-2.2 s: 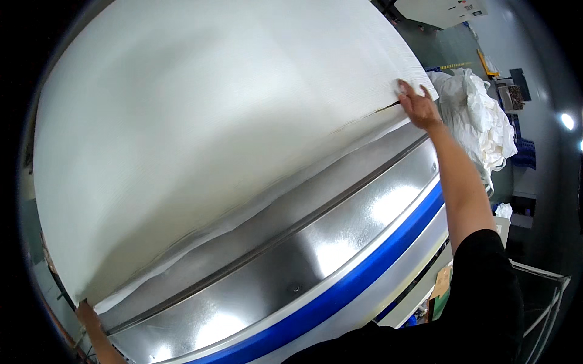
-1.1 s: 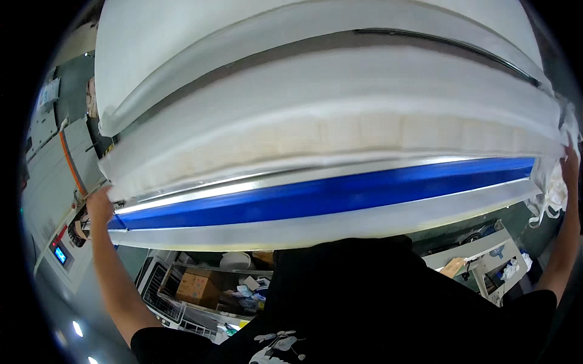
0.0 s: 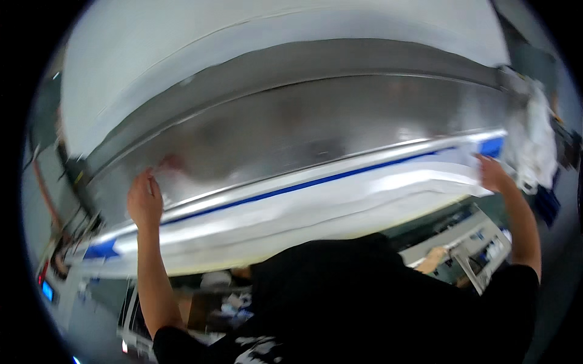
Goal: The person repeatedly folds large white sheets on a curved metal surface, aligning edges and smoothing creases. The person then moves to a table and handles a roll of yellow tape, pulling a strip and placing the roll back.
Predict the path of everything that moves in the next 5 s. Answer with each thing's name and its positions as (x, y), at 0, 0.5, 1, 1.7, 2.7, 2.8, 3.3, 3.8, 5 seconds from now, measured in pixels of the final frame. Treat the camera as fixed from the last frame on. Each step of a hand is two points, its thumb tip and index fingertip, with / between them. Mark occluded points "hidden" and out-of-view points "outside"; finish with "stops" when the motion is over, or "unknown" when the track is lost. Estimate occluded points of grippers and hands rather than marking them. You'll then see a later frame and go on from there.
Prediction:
large white sheet: (291, 214) (310, 203) (310, 203) (310, 203) hidden hidden hidden hidden hidden
thin red-handled knife: hidden hidden hidden hidden (207, 342) (207, 342) (207, 342) (207, 342) (229, 346)
long crumpled strip of clear tape: hidden hidden hidden (265, 352) (265, 352) (265, 352) (257, 336) hidden (246, 346)
left hand: (154, 181)/(153, 171) (270, 156)/(277, 144) (271, 236)/(265, 228) (278, 291)/(267, 288) (260, 337)/(259, 337) (258, 341)/(255, 342) (246, 340)/(246, 338) (250, 344)/(249, 343) (246, 344)/(245, 341)
right hand: (484, 177)/(475, 155) (467, 167)/(472, 139) (372, 183)/(358, 142) (250, 274)/(252, 267) (219, 302)/(219, 296) (223, 302)/(222, 297) (246, 308)/(244, 302) (207, 330)/(204, 330) (225, 340)/(226, 338)

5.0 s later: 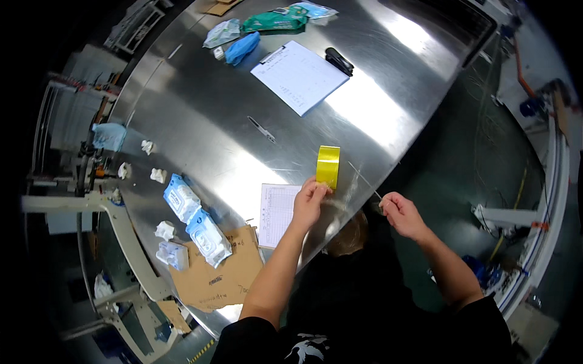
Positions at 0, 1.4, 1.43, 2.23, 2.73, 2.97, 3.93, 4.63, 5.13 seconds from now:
roll of yellow tape: (328, 167) (326, 246) (329, 243) (398, 272) (389, 264) (381, 265) (367, 255) (353, 255) (349, 253)
thin red-handled knife: (369, 185) (478, 256) (468, 250) (428, 239) (427, 232) (417, 233) (362, 273) (348, 264) (345, 260)
long crumpled strip of clear tape: (335, 218) (283, 291) (280, 288) (283, 234) (267, 173) (265, 164) (241, 194) stops
left hand: (322, 187)/(328, 192) (311, 252)/(312, 250) (313, 250)/(314, 248) (279, 227)/(289, 227) (264, 172)/(249, 173) (255, 161)/(251, 152) (346, 252)/(341, 256) (337, 254)/(336, 252) (338, 252)/(336, 253)
right hand: (385, 203)/(383, 207) (473, 255)/(467, 264) (463, 255)/(458, 262) (401, 264)/(420, 253) (392, 255)/(410, 247) (387, 256)/(405, 249) (378, 248)/(386, 254) (366, 247)/(368, 242) (360, 243)/(360, 236)

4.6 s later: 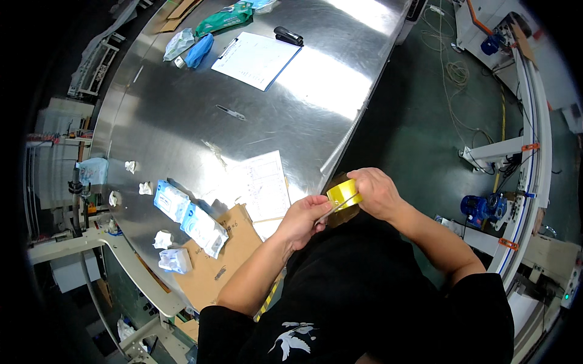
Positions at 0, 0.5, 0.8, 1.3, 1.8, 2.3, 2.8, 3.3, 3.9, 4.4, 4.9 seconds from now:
roll of yellow tape: (343, 195) (340, 195) (333, 179) (328, 170) (324, 169) (329, 167) (326, 169) (348, 182) (300, 175) (332, 198) (328, 142)
thin red-handled knife: (342, 205) (337, 202) (341, 197) (347, 188) (352, 180) (349, 200) (352, 201) (378, 221) (414, 183) (342, 153) (318, 107)
short piece of clear tape: hidden hidden hidden (309, 183) (314, 178) (319, 178) (328, 184) (347, 203) (292, 192) (314, 227) (289, 222)
left hand: (330, 202)/(328, 202) (330, 200)/(328, 203) (314, 186)/(312, 189) (306, 181)/(304, 185) (311, 174)/(312, 175) (318, 178)/(320, 175) (322, 184)/(321, 188) (338, 200)/(337, 202) (281, 191)/(279, 194) (302, 232)/(299, 232) (283, 221)/(279, 223)
right hand: (356, 187)/(356, 180) (349, 186)/(347, 177) (343, 175)/(345, 159) (343, 162)/(340, 150) (367, 196)/(372, 195) (364, 217)/(365, 221) (365, 217)/(365, 225) (394, 236)/(392, 244) (400, 205)/(405, 205) (343, 180)/(343, 165) (332, 128)/(333, 118)

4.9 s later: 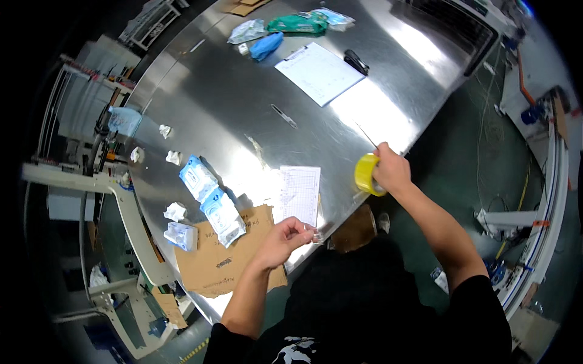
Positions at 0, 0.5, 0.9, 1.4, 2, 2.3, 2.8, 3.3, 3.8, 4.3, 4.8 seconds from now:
roll of yellow tape: (369, 174) (316, 111) stops
thin red-handled knife: (369, 138) (366, 123) (333, 149) stops
short piece of clear tape: (314, 236) (292, 237) (332, 223) (416, 305) outside outside outside outside outside outside outside
left hand: (310, 234)/(305, 234) (283, 238)/(279, 238) (321, 227)/(318, 224) (414, 303)/(412, 300) outside outside outside outside outside outside outside/(419, 360)
right hand: (375, 162)/(379, 153) (364, 126)/(372, 118) (357, 219)/(359, 176) (388, 316)/(429, 275) outside/(422, 351) outside/(417, 361) outside outside outside outside outside

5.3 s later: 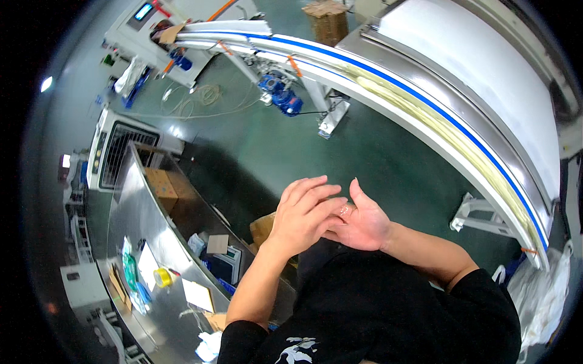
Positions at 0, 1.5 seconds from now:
short piece of clear tape: (346, 211) (481, 103)
left hand: (337, 220)/(340, 200) (465, 89)/(465, 84)
right hand: (353, 180)/(314, 202) (482, 104)/(470, 94)

